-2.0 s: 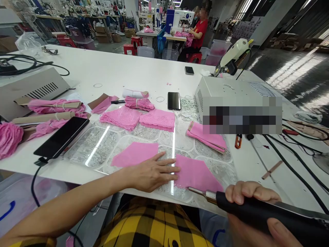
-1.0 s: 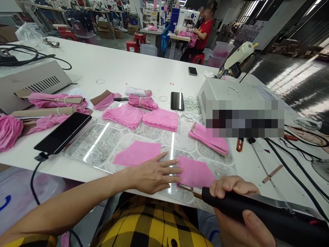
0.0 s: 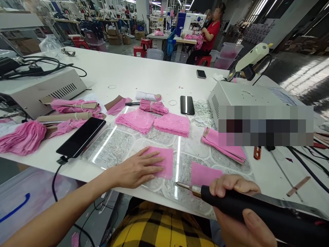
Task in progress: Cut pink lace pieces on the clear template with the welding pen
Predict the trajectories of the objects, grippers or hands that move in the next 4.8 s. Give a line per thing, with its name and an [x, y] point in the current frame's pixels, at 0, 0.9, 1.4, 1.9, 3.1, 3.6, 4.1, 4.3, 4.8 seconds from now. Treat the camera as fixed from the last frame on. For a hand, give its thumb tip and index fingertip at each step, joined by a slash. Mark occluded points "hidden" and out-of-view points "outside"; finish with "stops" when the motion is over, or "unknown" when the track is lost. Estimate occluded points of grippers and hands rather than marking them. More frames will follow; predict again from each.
black ultrasonic welding pen: [262, 213] [235, 195] [235, 196] [234, 195] [233, 192] [233, 192] [230, 192] [230, 191] [188, 174]
left hand: [153, 178]/[165, 170] [147, 177]/[159, 173] [146, 182]/[160, 173] [147, 184]/[160, 175] [146, 187]/[160, 177] [146, 187]/[161, 177] [147, 186]/[161, 177] [144, 183]/[158, 172] [118, 160]/[134, 162]
right hand: [249, 210]/[239, 193] [223, 195]/[215, 182] [221, 195]/[214, 181] [222, 195]/[214, 181] [222, 190]/[216, 178] [221, 189]/[215, 177] [215, 191]/[213, 181] [215, 190]/[213, 179] [183, 172]/[183, 164]

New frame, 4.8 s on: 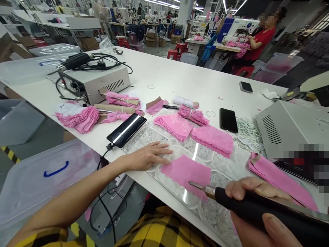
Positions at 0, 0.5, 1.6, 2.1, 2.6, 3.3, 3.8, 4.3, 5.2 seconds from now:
black ultrasonic welding pen: [278, 216] [232, 193] [212, 182] [209, 178] [222, 179] [219, 168] [221, 166] [272, 165] outside
left hand: [155, 159]/[170, 165] [156, 161]/[172, 165] [159, 163]/[171, 168] [159, 163]/[171, 168] [153, 158]/[166, 164] [152, 160]/[164, 169] [153, 160]/[164, 168] [157, 161]/[171, 163] [197, 180]/[202, 174]
right hand: [268, 210]/[261, 198] [216, 185]/[214, 171] [201, 179]/[198, 165] [198, 175]/[196, 164] [206, 170]/[206, 162] [199, 161]/[199, 155] [203, 158]/[203, 152] [241, 152]/[242, 147] [295, 183]/[298, 174]

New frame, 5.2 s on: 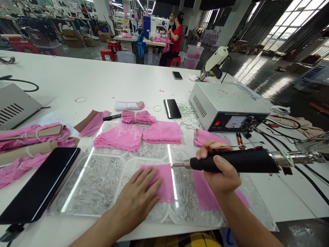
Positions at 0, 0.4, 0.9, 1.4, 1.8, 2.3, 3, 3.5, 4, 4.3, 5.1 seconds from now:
black ultrasonic welding pen: [240, 162] [240, 162] [234, 162] [232, 163] [199, 159] [186, 159] [180, 164] [177, 165] [172, 174] [170, 175] [200, 160]
left hand: [159, 193]/[163, 181] [157, 192]/[163, 180] [158, 193]/[163, 180] [153, 196]/[159, 182] [133, 204]/[141, 191] [133, 206]/[140, 193] [121, 216]/[129, 202] [119, 222]/[127, 207] [116, 226]/[125, 212] [117, 225]/[126, 210] [115, 219]/[127, 205]
right hand: [215, 157]/[213, 149] [215, 157]/[214, 149] [208, 158]/[207, 151] [206, 157]/[205, 152] [175, 155]/[175, 149] [165, 156]/[165, 151] [163, 161]/[162, 156] [160, 162]/[159, 158] [155, 172]/[155, 164] [153, 174]/[152, 169] [179, 156]/[179, 152]

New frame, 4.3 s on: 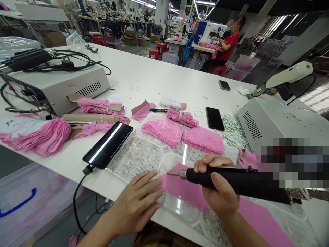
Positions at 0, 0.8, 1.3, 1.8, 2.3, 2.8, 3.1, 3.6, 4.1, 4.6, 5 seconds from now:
black ultrasonic welding pen: [241, 181] [278, 182] [276, 181] [285, 181] [297, 187] outside outside outside outside outside outside
right hand: [215, 172]/[214, 167] [243, 167]/[244, 163] [242, 168]/[242, 162] [249, 167]/[250, 163] [257, 171]/[258, 167] [278, 180]/[279, 174] [292, 194]/[290, 186] [289, 193]/[288, 185] [288, 195]/[290, 188] [301, 212]/[296, 198] [299, 211]/[295, 201]

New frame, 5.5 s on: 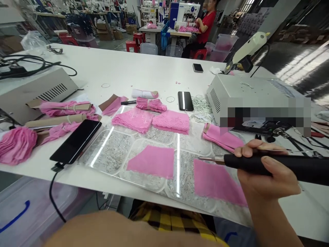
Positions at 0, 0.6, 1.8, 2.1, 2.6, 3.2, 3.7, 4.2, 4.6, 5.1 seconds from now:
black ultrasonic welding pen: [285, 167] outside outside outside outside [285, 168] [281, 168] [295, 176] [290, 177] [291, 176]
left hand: outside/[186, 239] [207, 196]/[220, 189] [226, 197]/[228, 181] [226, 197]/[228, 181] [227, 201]/[228, 182] [228, 200]/[226, 182] [228, 199]/[226, 182] [222, 212]/[223, 200] [195, 201]/[202, 195] [196, 203]/[204, 196]
right hand: [260, 160]/[262, 153] [287, 166]/[288, 158] [310, 182]/[312, 172] [306, 179]/[307, 173] [294, 172]/[295, 165] [250, 158]/[252, 153] [247, 159]/[249, 155] [262, 165]/[260, 158] [257, 168]/[256, 161] [257, 169]/[255, 161]

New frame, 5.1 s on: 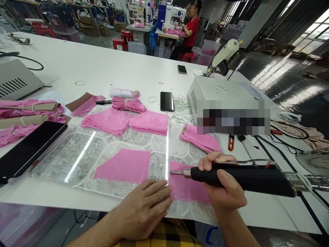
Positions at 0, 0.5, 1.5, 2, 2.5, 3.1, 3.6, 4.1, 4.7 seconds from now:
black ultrasonic welding pen: [247, 178] [248, 176] [262, 185] [264, 182] [260, 180] [286, 190] [282, 187] [315, 202] [326, 216]
left hand: [166, 210]/[175, 201] [164, 208]/[174, 200] [165, 208]/[175, 199] [170, 180]/[176, 170] [169, 180]/[176, 172] [169, 180]/[177, 172] [169, 180]/[177, 171] stops
right hand: [220, 171]/[219, 163] [221, 171]/[221, 165] [233, 179]/[231, 171] [233, 170]/[235, 165] [230, 169]/[233, 165] [251, 175]/[254, 170] [246, 173]/[248, 169] [275, 184]/[277, 177] [283, 195]/[284, 187]

